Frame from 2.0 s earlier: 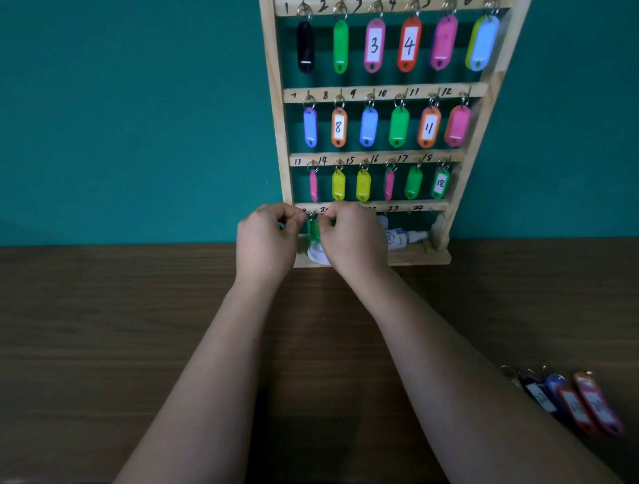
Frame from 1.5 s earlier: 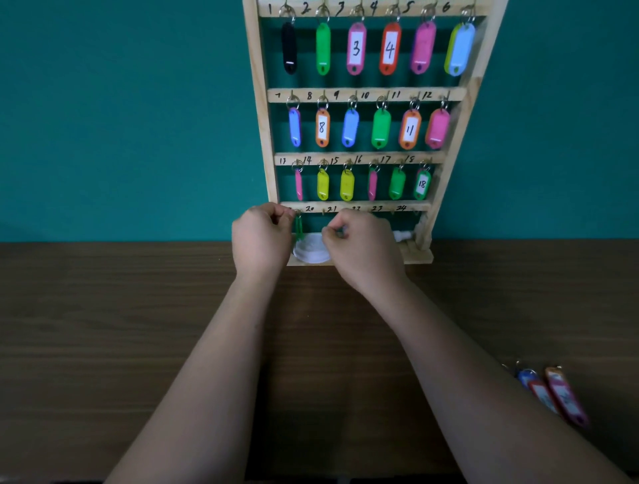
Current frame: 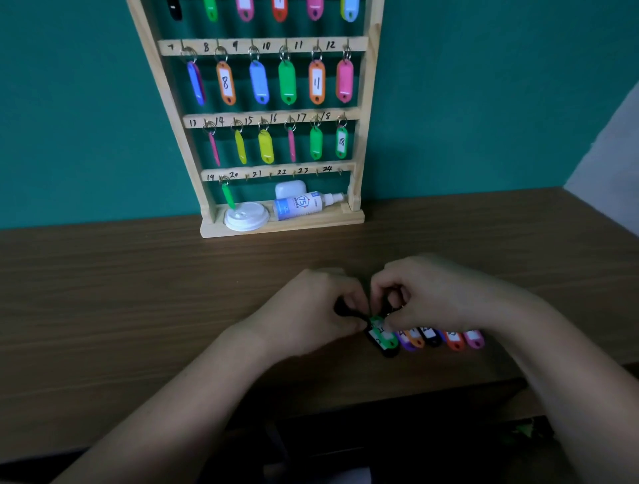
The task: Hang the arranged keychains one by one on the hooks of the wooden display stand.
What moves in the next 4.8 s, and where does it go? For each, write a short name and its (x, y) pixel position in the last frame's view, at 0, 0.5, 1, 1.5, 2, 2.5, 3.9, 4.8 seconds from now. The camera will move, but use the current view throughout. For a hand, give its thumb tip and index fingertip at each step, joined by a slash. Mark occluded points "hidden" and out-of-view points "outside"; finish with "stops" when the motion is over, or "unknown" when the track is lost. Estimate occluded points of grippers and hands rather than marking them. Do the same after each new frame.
black key tag 20: (380, 344) (381, 346) (374, 333) (298, 253) (236, 197) (244, 192) (250, 193) (250, 193)
green key tag 20: (385, 334) (382, 335) (373, 278) (305, 231) (255, 191) (252, 194) (247, 191) (247, 191)
purple key tag 21: (405, 341) (405, 341) (405, 341) (405, 341) (405, 341) (405, 341) (405, 341) (393, 331)
orange key tag 21: (415, 338) (415, 338) (415, 338) (415, 338) (415, 338) (415, 338) (415, 338) (404, 327)
left hand: (364, 325)/(368, 311) (358, 320)/(362, 314) (357, 315)/(361, 310) (286, 237)/(292, 234) (222, 180)/(227, 186) (230, 174)/(235, 178) (355, 283)/(358, 274) (386, 310)/(385, 302)
right hand: (379, 327)/(376, 312) (371, 310)/(373, 311) (376, 259)/(371, 260) (309, 210)/(308, 213) (264, 176)/(259, 181) (258, 177)/(251, 182) (374, 270)/(367, 268) (393, 304)/(399, 301)

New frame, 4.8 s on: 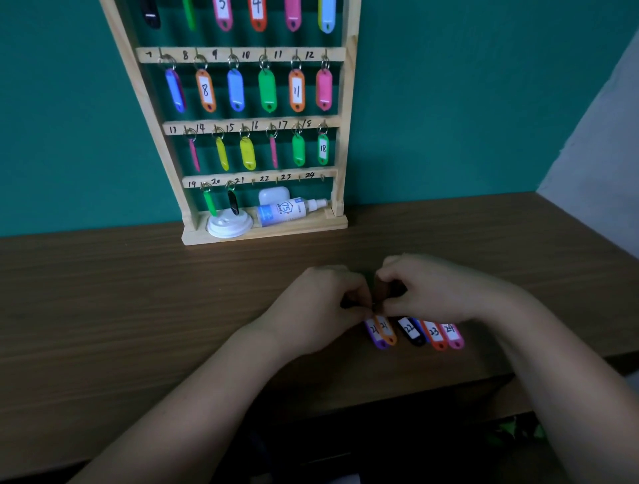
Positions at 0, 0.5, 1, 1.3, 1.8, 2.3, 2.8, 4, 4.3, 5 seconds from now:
purple key tag 21: (375, 334) (298, 267) (260, 238) (249, 211) (250, 195) (254, 200) stops
orange key tag 21: (385, 329) (314, 243) (260, 199) (255, 204) stops
black key tag 22: (411, 330) (411, 330) (411, 330) (411, 330) (411, 330) (411, 330) (411, 330) (406, 325) (374, 290) (298, 204)
pink key tag 22: hidden hidden hidden hidden hidden hidden hidden hidden (368, 292) (283, 196)
left hand: (368, 313)/(368, 306) (293, 246)/(291, 248) (252, 220)/(257, 219) (236, 190)/(243, 191) (242, 174)/(247, 176) (244, 184)/(247, 185) (310, 230)/(310, 226) (391, 302)/(394, 297) (369, 272)/(373, 269) (277, 179)/(279, 181)
right hand: (376, 307)/(382, 304) (314, 223)/(314, 229) (265, 179)/(263, 190) (262, 178)/(257, 187) (267, 182)/(263, 183) (296, 203)/(293, 204) (362, 246)/(356, 244) (402, 307)/(406, 307) (382, 271)/(379, 274) (305, 181)/(301, 188)

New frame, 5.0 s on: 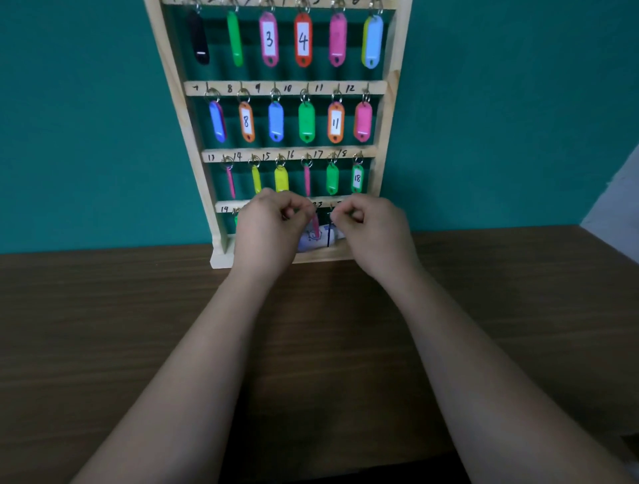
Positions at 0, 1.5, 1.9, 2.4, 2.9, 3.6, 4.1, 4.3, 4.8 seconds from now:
black key tag 22: (329, 234) (309, 227) stops
pink key tag 22: (316, 226) (302, 227) hidden hidden hidden hidden hidden hidden hidden
blue key tag: (462, 373) (462, 373) (462, 373) (462, 373) (464, 381) (402, 304) (356, 279) (348, 271) (336, 248)
red key tag 23: (476, 384) (476, 384) (476, 384) (476, 384) (477, 385) (411, 292) (346, 231) (335, 218) (335, 221)
left hand: (310, 208)/(312, 211) (288, 225)/(297, 220) (327, 265)/(331, 261) (425, 335)/(431, 326) (450, 348)/(456, 340) (400, 286)/(406, 286) (341, 261)/(351, 263) (332, 258)/(343, 261) (325, 229)/(327, 235)
right hand: (338, 211)/(334, 218) (318, 205)/(312, 209) (352, 244)/(351, 247) (442, 329)/(436, 327) (460, 359)/(463, 350) (415, 267)/(411, 274) (352, 206)/(350, 215) (345, 199)/(340, 206) (342, 204)/(336, 209)

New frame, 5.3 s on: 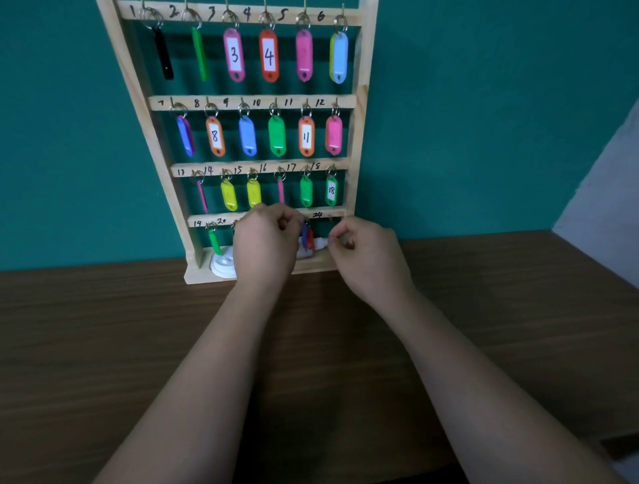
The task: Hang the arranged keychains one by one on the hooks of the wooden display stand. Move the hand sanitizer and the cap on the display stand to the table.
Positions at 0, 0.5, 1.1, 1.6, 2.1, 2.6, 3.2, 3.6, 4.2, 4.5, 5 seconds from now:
pink key tag 24: (470, 396) (470, 396) (470, 396) (473, 397) (457, 388) (418, 338) (362, 293) (332, 268) (334, 234) stops
orange key tag 24: (459, 370) (459, 370) (459, 370) (466, 374) (468, 387) (428, 345) (346, 253) (332, 228) (338, 238) hidden hidden
left hand: (296, 215)/(299, 219) (300, 224)/(298, 222) (394, 311)/(396, 306) (467, 373)/(462, 359) (465, 369)/(457, 354) (426, 322)/(422, 306) (341, 256)/(333, 257) (329, 251)/(325, 252) (328, 216)/(324, 218) (326, 212)/(323, 214) (316, 228)/(316, 213)
right hand: (332, 238)/(330, 238) (354, 263)/(351, 260) (437, 331)/(433, 329) (471, 356)/(458, 351) (463, 360)/(459, 357) (433, 312)/(430, 316) (353, 236)/(350, 241) (339, 211)/(335, 216) (341, 222)/(335, 225) (340, 223)/(336, 227) (336, 236)/(341, 239)

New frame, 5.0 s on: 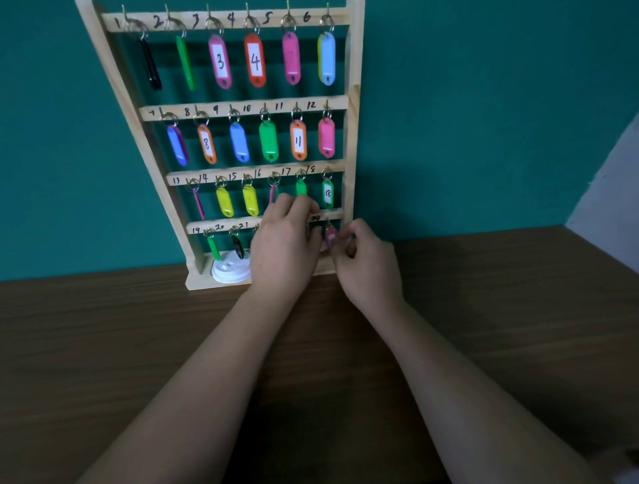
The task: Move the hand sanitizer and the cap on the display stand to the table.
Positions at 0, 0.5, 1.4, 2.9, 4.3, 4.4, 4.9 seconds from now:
white round cap: (231, 268) (230, 268) (228, 266) outside stops
hand sanitizer spray bottle: (290, 252) (290, 252) (285, 264) (225, 294) (164, 280) stops
left hand: (313, 231)/(312, 216) (260, 282)/(261, 261) (254, 276)/(237, 260) (208, 334)/(199, 287) (168, 305)/(144, 305) stops
right hand: (333, 240)/(338, 242) (298, 271)/(293, 247) (278, 283)/(289, 255) (208, 314)/(215, 274) (256, 256)/(275, 232) (259, 256)/(275, 231) (262, 257)/(279, 239)

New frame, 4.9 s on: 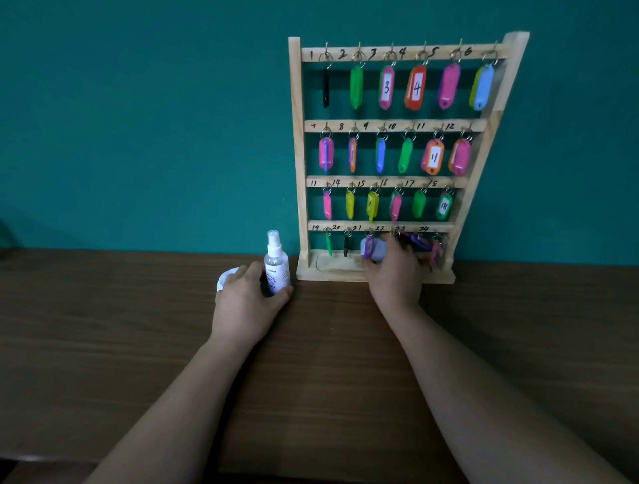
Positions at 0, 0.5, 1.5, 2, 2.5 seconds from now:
white round cap: (229, 279) (229, 279) (187, 279) (200, 279) hidden
hand sanitizer spray bottle: (277, 266) (276, 267) (261, 265) (239, 255) (236, 239)
small white earbud case: (373, 248) (370, 252) (291, 291) (264, 280) (263, 258)
left hand: (289, 289)/(268, 288) (288, 288)/(267, 287) (272, 287)/(251, 286) (249, 277)/(231, 277) (246, 259)/(228, 264)
right hand: (363, 260)/(381, 245) (357, 256)/(378, 248) (285, 304)/(300, 287) (272, 297)/(278, 290) (263, 274)/(271, 263)

